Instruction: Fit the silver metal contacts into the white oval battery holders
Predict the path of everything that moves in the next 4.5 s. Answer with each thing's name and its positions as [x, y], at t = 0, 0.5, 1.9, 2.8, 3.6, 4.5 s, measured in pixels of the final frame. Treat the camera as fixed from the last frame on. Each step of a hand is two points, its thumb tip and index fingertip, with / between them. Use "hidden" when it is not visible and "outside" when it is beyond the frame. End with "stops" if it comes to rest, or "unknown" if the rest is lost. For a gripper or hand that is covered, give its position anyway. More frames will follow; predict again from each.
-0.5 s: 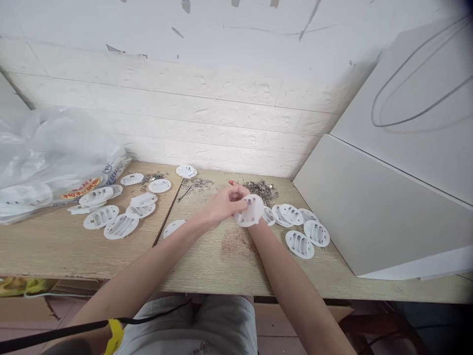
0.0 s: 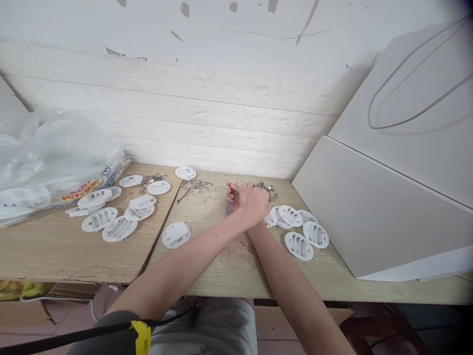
white oval battery holder: [176, 235] [176, 235] [205, 200] [200, 199] [199, 201] [196, 201]
left hand: [265, 203]/[262, 202] [231, 207]/[232, 206] [212, 194]/[216, 193] [211, 200]/[212, 197] [209, 201]/[212, 200] [207, 199]/[212, 199]

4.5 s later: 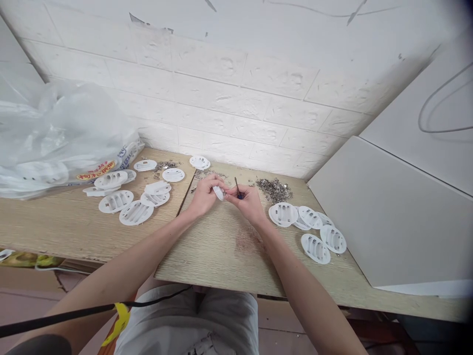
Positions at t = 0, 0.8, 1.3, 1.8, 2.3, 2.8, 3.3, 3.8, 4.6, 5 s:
white oval battery holder: [218, 192] [220, 193] [219, 191] [218, 193] [218, 191] [222, 189] [229, 194] [229, 200] [226, 199] [227, 186]
small blue-handled screwdriver: [238, 189] [238, 188] [240, 186] [237, 191] [248, 184] [249, 186] [245, 185] [245, 186] [242, 187] [240, 187]
left hand: [225, 191]/[231, 191] [224, 191]/[226, 193] [223, 190]/[225, 191] [225, 191]/[226, 193] [221, 188]/[224, 189] [222, 186]/[227, 181] [235, 189]/[233, 190] [236, 190]/[232, 193] [231, 190]/[232, 191] [226, 176]/[229, 181]
right hand: [225, 196]/[226, 197] [225, 194]/[227, 195] [226, 193]/[229, 192] [223, 197]/[225, 197] [237, 184]/[239, 184] [235, 186]/[233, 184] [236, 187]/[234, 187] [230, 192]/[233, 191] [230, 193]/[234, 190] [238, 183]/[234, 185]

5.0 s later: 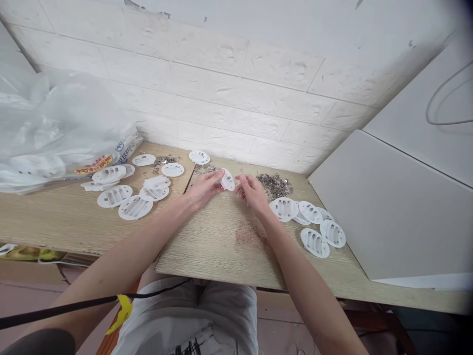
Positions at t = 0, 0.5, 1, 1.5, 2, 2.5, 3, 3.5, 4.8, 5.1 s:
white oval battery holder: [228, 180] [225, 182] [226, 185] [225, 181] [225, 195] [224, 196] [227, 198] [226, 203] [231, 190] [221, 192]
small blue-handled screwdriver: [240, 181] [236, 187] [235, 188] [241, 186] [233, 184] [233, 184] [233, 185] [233, 190] [242, 193] [243, 196]
left hand: [226, 171]/[229, 175] [227, 170]/[227, 175] [231, 176]/[229, 177] [230, 174]/[232, 176] [232, 187]/[228, 186] [224, 189]/[224, 186] [228, 193]/[227, 193] [227, 200]/[226, 199] [232, 182]/[233, 178] [229, 181]/[228, 179]
right hand: [239, 177]/[235, 180] [236, 186]/[232, 191] [237, 189]/[236, 195] [236, 185]/[233, 186] [229, 187]/[229, 187] [229, 190]/[229, 185] [231, 194]/[232, 192] [231, 201]/[233, 200] [230, 188]/[235, 192] [233, 181]/[231, 187]

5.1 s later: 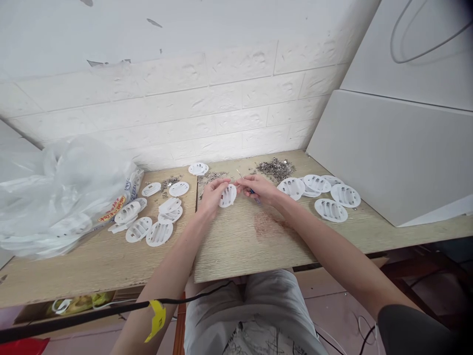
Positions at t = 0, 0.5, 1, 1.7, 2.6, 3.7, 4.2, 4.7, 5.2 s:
white oval battery holder: [228, 195] [231, 188] [229, 189] [231, 204] [233, 191] [232, 187] [232, 188] [231, 192] [232, 185]
small blue-handled screwdriver: [249, 191] [247, 182] [242, 186] [237, 195] [246, 187] hidden hidden [238, 184] [240, 187]
left hand: [231, 182]/[231, 181] [228, 179]/[229, 180] [226, 174]/[229, 179] [227, 186]/[228, 179] [229, 183]/[230, 184] [222, 173]/[230, 182] [229, 181]/[230, 182] [233, 186]/[232, 183] [237, 185]/[234, 185]
right hand: [235, 181]/[235, 187] [237, 184]/[237, 184] [236, 181]/[237, 186] [230, 200]/[233, 200] [234, 184]/[237, 186] [238, 183]/[243, 190] [238, 180]/[239, 187] [233, 186]/[234, 185] [235, 184]/[234, 184]

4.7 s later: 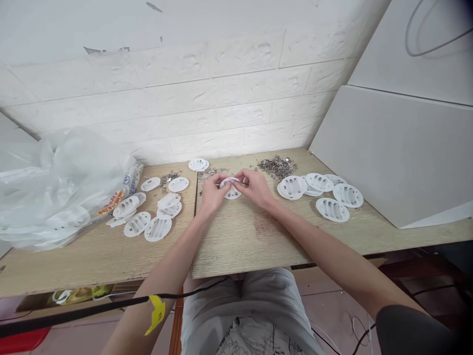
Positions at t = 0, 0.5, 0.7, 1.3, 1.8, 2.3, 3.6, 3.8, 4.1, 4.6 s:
white oval battery holder: [231, 188] [233, 182] [233, 182] [237, 202] [236, 205] stops
small blue-handled screwdriver: [239, 180] [240, 184] [240, 185] [239, 182] [238, 187] [238, 187] [269, 211] [250, 189] [218, 174] [223, 170]
left hand: [233, 182]/[233, 180] [237, 181]/[235, 182] [238, 182]/[236, 183] [238, 197]/[236, 194] [238, 200]/[236, 199] [236, 202]/[236, 200] [202, 251]/[209, 242] [198, 263]/[209, 249] [196, 267]/[207, 252] [196, 266]/[206, 255]
right hand: [234, 183]/[235, 181] [235, 181]/[234, 181] [235, 182]/[235, 182] [240, 197]/[242, 195] [241, 201]/[245, 197] [242, 201]/[243, 198] [263, 210]/[255, 205] [242, 189]/[238, 189] [217, 177]/[219, 178] [219, 172]/[221, 175]

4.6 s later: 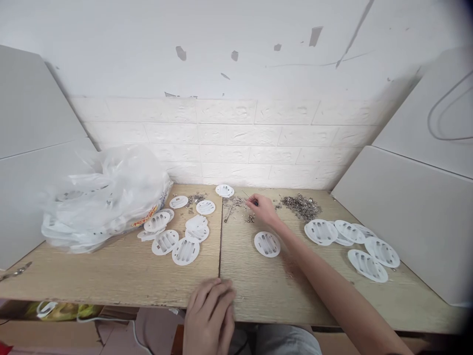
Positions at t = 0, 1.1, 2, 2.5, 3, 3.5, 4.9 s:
white oval battery holder: [267, 244] [257, 215] [253, 217] [257, 219] [257, 220] [258, 221] [250, 227]
small blue-handled screwdriver: [252, 200] [268, 201] [267, 205] [264, 205] stops
left hand: [225, 303]/[238, 292] [264, 224]/[254, 206] [256, 227]/[253, 205] [262, 225]/[259, 209] [263, 224]/[263, 211] [263, 225]/[264, 212] [258, 214]/[252, 213]
right hand: [248, 202]/[248, 205] [262, 206]/[260, 206] [262, 207]/[260, 206] [258, 212]/[257, 211] stops

